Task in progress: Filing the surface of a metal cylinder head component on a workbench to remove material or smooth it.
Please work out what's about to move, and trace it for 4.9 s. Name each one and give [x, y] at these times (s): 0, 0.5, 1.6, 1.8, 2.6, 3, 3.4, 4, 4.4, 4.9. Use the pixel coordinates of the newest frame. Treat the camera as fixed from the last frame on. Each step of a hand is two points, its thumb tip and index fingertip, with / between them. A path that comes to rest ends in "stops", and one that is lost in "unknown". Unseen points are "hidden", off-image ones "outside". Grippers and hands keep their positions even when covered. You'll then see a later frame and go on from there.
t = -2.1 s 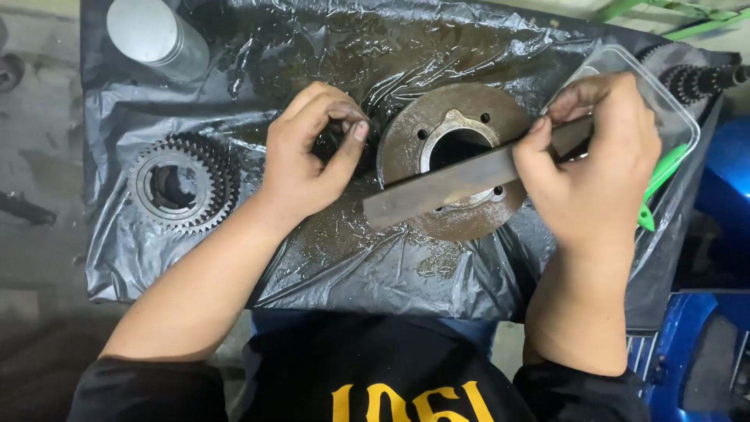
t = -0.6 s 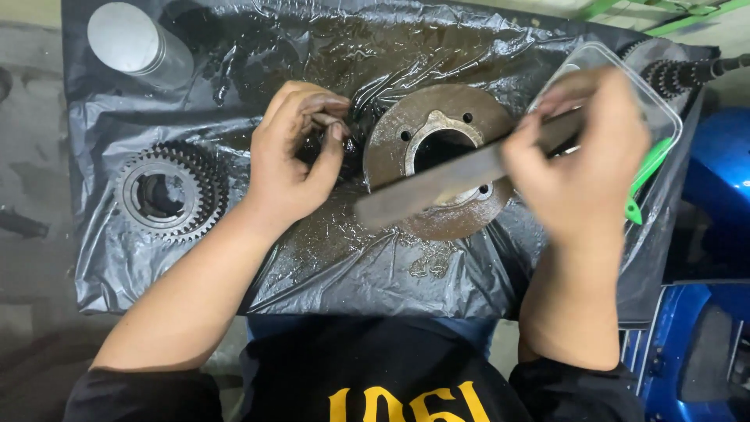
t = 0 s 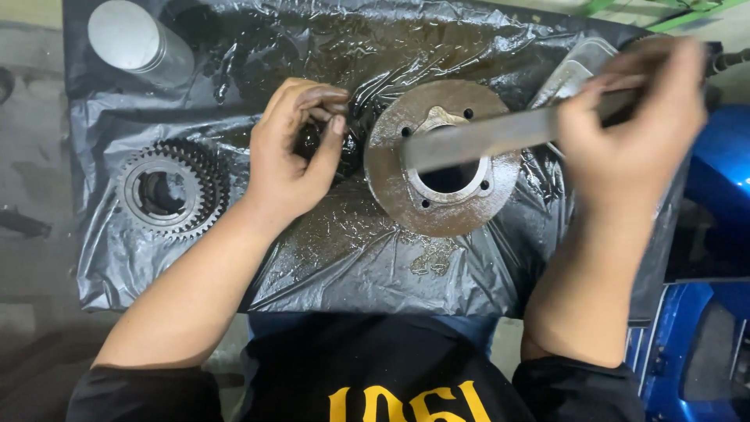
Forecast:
flat metal file: [548, 124] [568, 121] [549, 125] [474, 168] [545, 122] [586, 113] [529, 134] [568, 115] [592, 109] [587, 113]
left hand: [337, 118]/[344, 97] [340, 120]/[340, 88] [323, 113]/[310, 62] [325, 113]/[308, 62] [352, 121]/[336, 75] [343, 116]/[331, 73] [335, 113]/[307, 55] [340, 118]/[318, 58] [341, 118]/[323, 60] [346, 121]/[334, 66]
right hand: [602, 90]/[622, 73] [619, 95]/[645, 72] [608, 97]/[630, 74] [518, 126]/[529, 105] [601, 94]/[626, 72] [637, 85]/[662, 60] [579, 101]/[604, 74] [621, 85]/[651, 59] [642, 77]/[682, 54] [636, 85]/[664, 60]

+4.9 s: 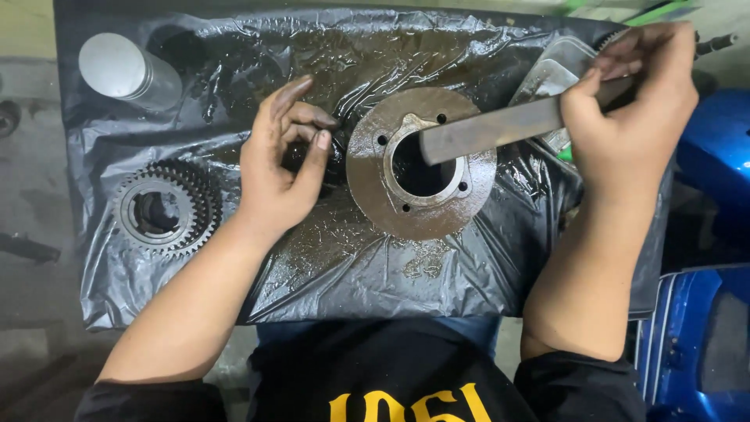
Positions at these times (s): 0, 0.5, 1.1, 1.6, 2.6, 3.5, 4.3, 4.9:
flat metal file: [557, 113] [550, 113] [480, 152] [466, 164] [463, 168] [485, 164] [518, 127] [497, 127]
right hand: [601, 82]/[623, 58] [604, 72]/[621, 50] [527, 113]/[536, 88] [511, 122]/[524, 88] [499, 125]/[505, 108] [519, 111]/[524, 108] [563, 84]/[572, 93] [546, 87]/[555, 106]

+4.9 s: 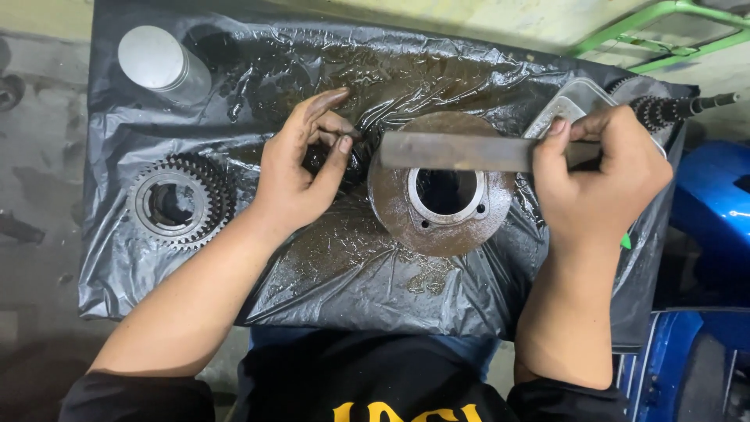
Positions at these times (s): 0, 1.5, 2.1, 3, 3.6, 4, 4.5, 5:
flat metal file: [516, 155] [552, 53] [608, 50] [579, 42] [565, 123] [525, 177] [514, 157] [510, 158]
right hand: [567, 123]/[573, 141] [557, 110]/[520, 112] [600, 94]/[559, 91] [601, 109]/[579, 73] [582, 206]/[587, 142] [531, 257]/[535, 206] [532, 232]/[521, 189] [534, 225]/[523, 186]

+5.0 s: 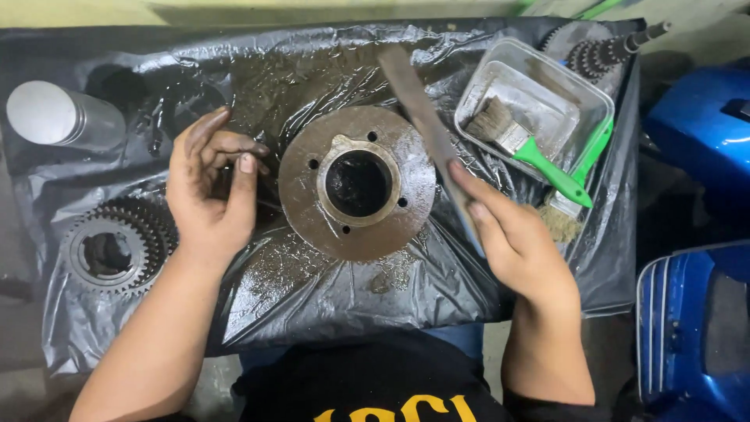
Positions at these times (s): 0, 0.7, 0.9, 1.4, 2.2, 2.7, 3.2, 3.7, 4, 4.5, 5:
flat metal file: [438, 145] [449, 169] [450, 239] [483, 198] [436, 245] [445, 213] [434, 258] [444, 223] [442, 241] [445, 206] [446, 202]
left hand: [247, 154]/[224, 117] [245, 154]/[220, 117] [248, 153]/[226, 118] [250, 160]/[226, 124] [254, 165]/[228, 125] [267, 165]/[248, 126] [265, 166]/[248, 129] [263, 163]/[252, 128] [261, 166]/[249, 129] [265, 167]/[250, 130] [266, 170]/[254, 134]
right hand: [475, 210]/[458, 171] [483, 238]/[467, 192] [463, 316]/[460, 265] [484, 271]/[502, 215] [426, 311]/[450, 257] [437, 285]/[466, 224] [423, 331]/[451, 273] [436, 289]/[461, 234] [435, 312]/[462, 249] [440, 270]/[465, 203] [438, 268]/[464, 201]

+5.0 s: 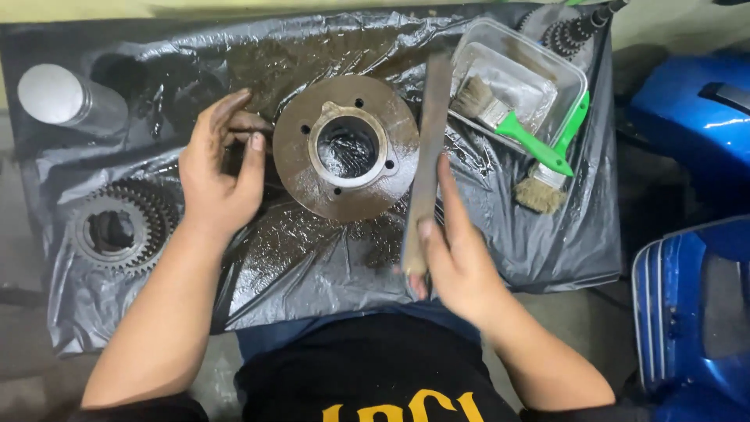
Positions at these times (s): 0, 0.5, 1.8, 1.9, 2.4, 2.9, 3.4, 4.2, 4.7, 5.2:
flat metal file: [428, 162] [429, 130] [453, 137] [435, 121] [422, 112] [436, 97] [407, 86] [386, 76] [375, 70] [375, 69]
right hand: [423, 225]/[445, 160] [448, 193]/[445, 132] [481, 180]/[465, 144] [461, 167]/[451, 135] [471, 162]/[437, 129] [489, 113]/[450, 96] [459, 96]/[426, 83] [445, 91]/[404, 77] [435, 85]/[393, 69] [440, 78]/[395, 68]

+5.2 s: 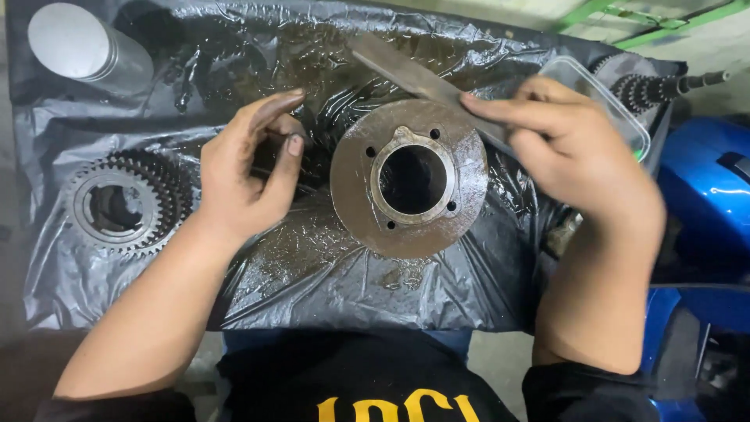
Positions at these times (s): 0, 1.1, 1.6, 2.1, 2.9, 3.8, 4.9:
flat metal file: [448, 96] [451, 93] [443, 95] [445, 97] [448, 97] [439, 93] [505, 135]
left hand: [296, 139]/[297, 98] [306, 139]/[306, 103] [304, 139]/[303, 103] [301, 146]/[303, 107] [308, 149]/[312, 111] [307, 150]/[312, 116] [306, 143]/[311, 108]
right hand: [517, 123]/[469, 100] [511, 118]/[466, 92] [505, 130]/[464, 104] [510, 128]/[468, 105] [512, 129]/[467, 105] [501, 133]/[457, 104] [571, 150]/[528, 135]

